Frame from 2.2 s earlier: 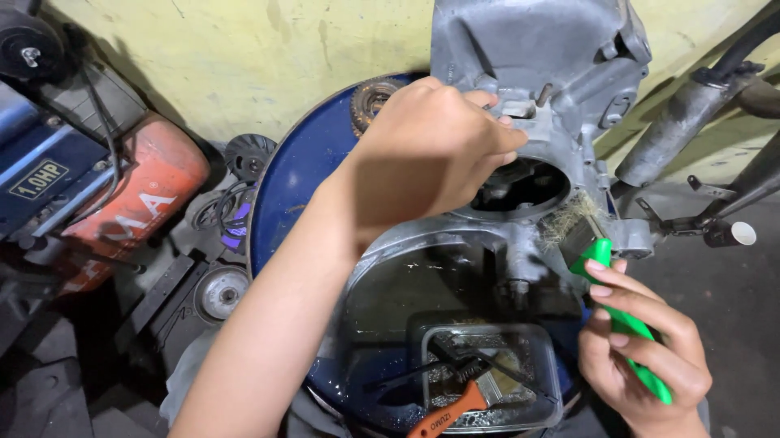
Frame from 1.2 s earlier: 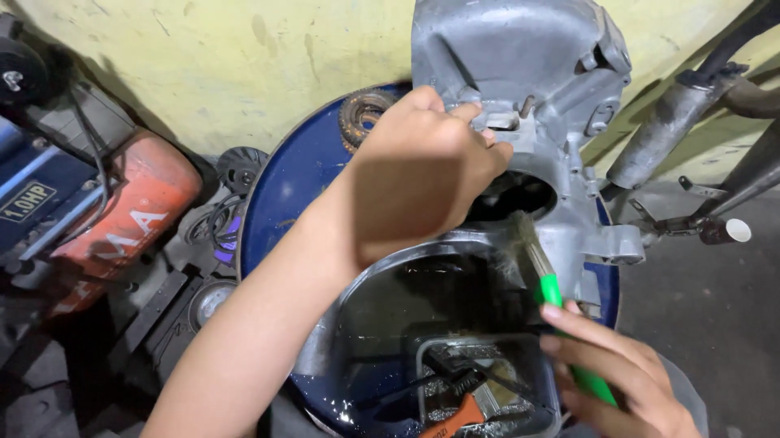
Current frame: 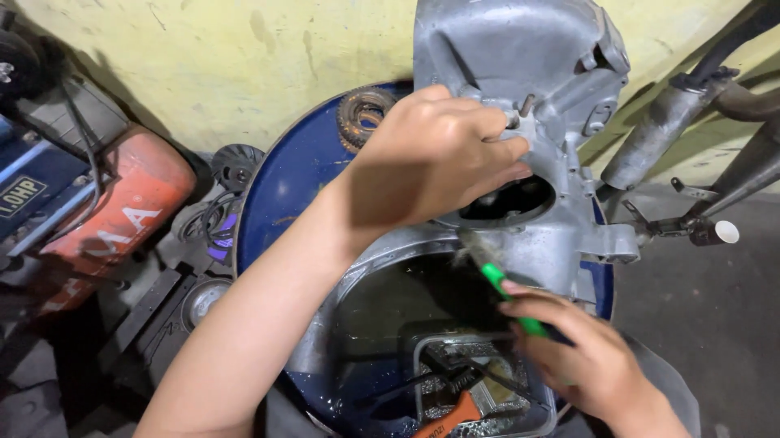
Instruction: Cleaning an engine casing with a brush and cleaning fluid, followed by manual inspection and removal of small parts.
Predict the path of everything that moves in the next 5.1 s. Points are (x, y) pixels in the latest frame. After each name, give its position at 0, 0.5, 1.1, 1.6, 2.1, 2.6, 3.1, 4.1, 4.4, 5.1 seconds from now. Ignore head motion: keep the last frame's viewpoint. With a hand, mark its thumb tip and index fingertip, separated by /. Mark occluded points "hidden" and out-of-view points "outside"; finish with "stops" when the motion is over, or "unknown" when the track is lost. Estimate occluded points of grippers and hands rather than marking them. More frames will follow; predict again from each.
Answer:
green-handled paintbrush: (506, 290) (505, 310) (490, 374) (441, 334) (477, 357) stops
small black scrubbing brush: (414, 383) (414, 383) (414, 383) (414, 383) hidden hidden hidden (440, 238) (453, 238) (421, 229)
grey metal engine casing: (528, 161) (532, 160) (529, 163) (510, 159) (510, 159) (494, 151) stops
left hand: (519, 164)/(492, 160) (520, 166)/(487, 162) (508, 170)/(517, 144) (396, 253)/(409, 248) (420, 399)/(417, 389) (433, 361)/(430, 374) (420, 250)/(401, 254) (432, 241)/(405, 258) (443, 244)/(439, 239) (415, 237)/(394, 238)
right hand: (520, 343)/(509, 317) (531, 355)/(527, 349) (490, 390)/(476, 344) (450, 354)/(449, 321) (544, 291)/(532, 285) (519, 162)/(508, 120) (523, 167)/(517, 136) (520, 171)/(512, 136) (519, 171)/(509, 138) (519, 172)/(515, 128)

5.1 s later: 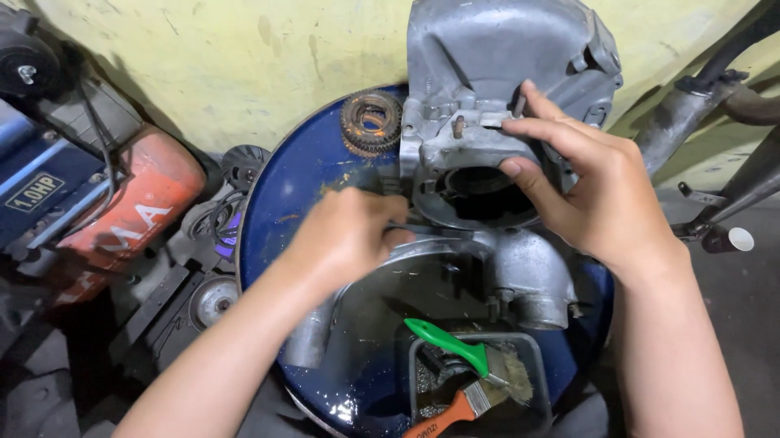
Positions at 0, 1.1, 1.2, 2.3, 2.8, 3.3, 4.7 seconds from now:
small black scrubbing brush: (417, 227) (408, 227) (410, 226) (453, 248) (438, 235) (446, 239) (437, 234)
left hand: (411, 236)/(390, 236) (394, 238)/(374, 227) (412, 239)/(386, 235) (413, 258)/(421, 257) (392, 251)/(411, 249) (419, 232)/(443, 237) (419, 214)/(423, 229)
right hand: (508, 171)/(504, 128) (509, 170)/(521, 106) (508, 169)/(518, 109) (507, 167)/(515, 114) (508, 167)/(513, 118) (508, 168)/(513, 120) (511, 170)/(515, 124)

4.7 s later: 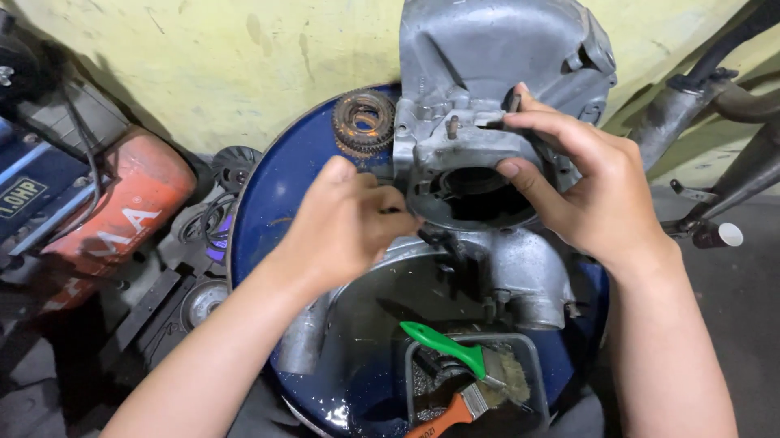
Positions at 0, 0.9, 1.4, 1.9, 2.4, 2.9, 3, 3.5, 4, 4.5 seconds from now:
small black scrubbing brush: (430, 236) (429, 231) (449, 241) (451, 235) (439, 234) (451, 239) (449, 239) (434, 239) (447, 246) (440, 236)
left hand: (412, 215)/(416, 230) (414, 223)/(389, 227) (441, 242)/(410, 240) (444, 228)/(413, 243) (438, 234)/(396, 239) (439, 229)/(406, 248) (436, 226)/(404, 247) (435, 243)/(393, 249) (428, 226)/(405, 255) (422, 220)/(415, 233)

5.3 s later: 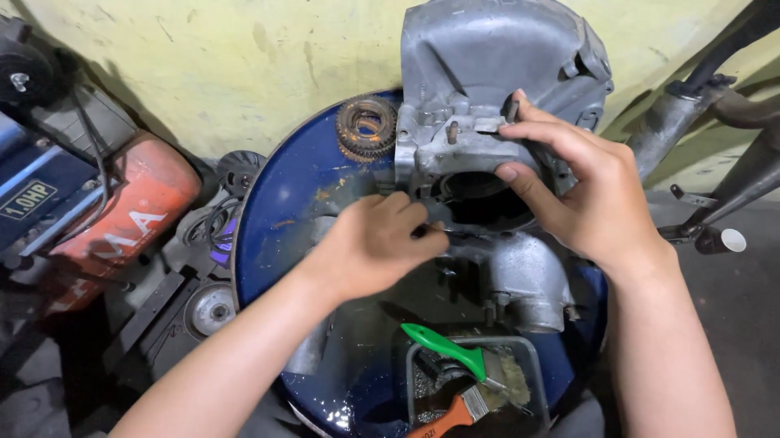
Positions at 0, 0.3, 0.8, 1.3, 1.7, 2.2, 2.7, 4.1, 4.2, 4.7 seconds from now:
small black scrubbing brush: (452, 235) (453, 238) (458, 236) (452, 238) (463, 251) (460, 247) (456, 243) (438, 227) (447, 232) (424, 223)
left hand: (415, 222)/(425, 242) (421, 236)/(419, 242) (441, 234)/(427, 245) (441, 230)/(423, 244) (455, 246)/(426, 252) (449, 243)/(423, 246) (438, 237)/(414, 243) (430, 227)/(397, 227) (434, 231)/(405, 231) (418, 225)/(385, 231)

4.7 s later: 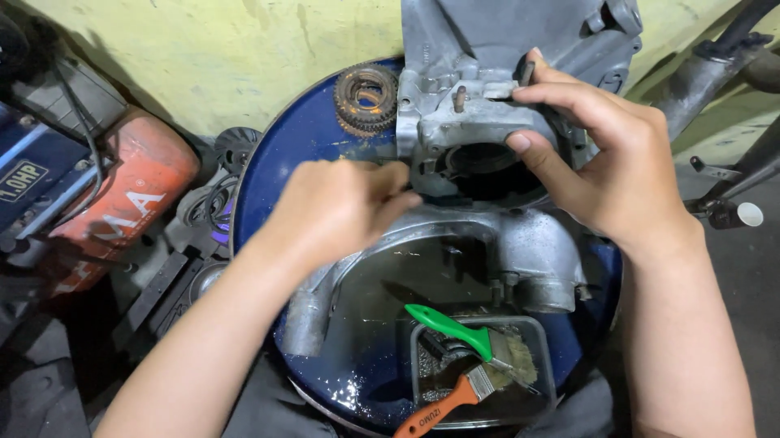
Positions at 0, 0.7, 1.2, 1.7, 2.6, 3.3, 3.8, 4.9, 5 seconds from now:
small black scrubbing brush: (427, 198) (450, 228) (426, 226) (401, 203) (357, 208) (448, 220) (468, 216) (442, 207) (456, 207)
grey metal engine casing: (491, 125) (491, 125) (490, 123) (490, 123) (493, 124) (492, 123) (489, 122) (483, 104) (482, 102)
left hand: (420, 201)/(384, 208) (437, 221)/(414, 226) (423, 216)/(397, 233) (402, 184)/(364, 175) (378, 194)/(368, 206) (431, 236)/(412, 235) (403, 236)/(445, 224) (396, 220)/(421, 221) (389, 230)/(436, 219)
right hand: (513, 138)/(520, 100) (514, 136)/(519, 98) (514, 138)/(519, 98) (512, 138)/(519, 98) (515, 138)/(520, 101) (512, 139)/(518, 102) (512, 137)/(514, 96) (527, 110)/(502, 78) (526, 110)/(499, 76)

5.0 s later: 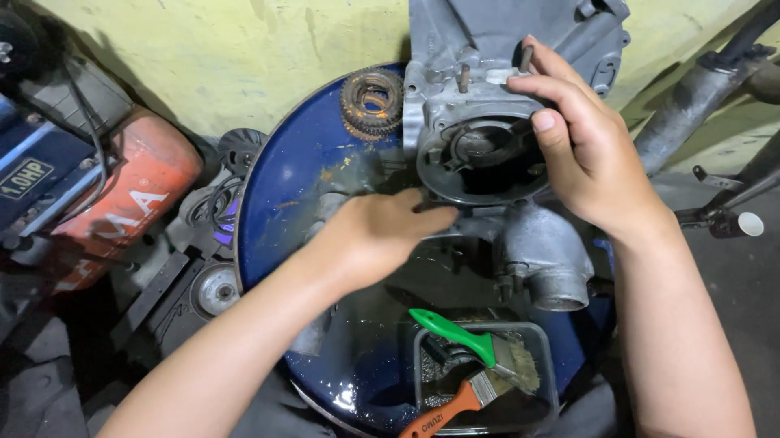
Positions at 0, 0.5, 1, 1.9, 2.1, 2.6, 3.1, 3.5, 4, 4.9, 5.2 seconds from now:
small black scrubbing brush: (464, 212) (457, 212) (469, 220) (473, 242) (478, 246) (486, 245) (486, 243) (485, 249) (484, 248) (521, 252) (498, 245)
grey metal engine casing: (495, 108) (497, 108) (501, 124) stops
left hand: (397, 233)/(444, 223) (413, 224)/(434, 240) (458, 217)/(431, 202) (445, 224)/(432, 253) (471, 250)/(446, 265) (470, 258)/(450, 256) (456, 214)/(454, 237) (456, 237)/(438, 270) (436, 245)/(479, 253) (480, 265)/(532, 246) (478, 257)/(508, 243)
right hand: (540, 117)/(513, 83) (543, 118)/(511, 90) (540, 137)/(522, 105) (538, 144)/(525, 113) stops

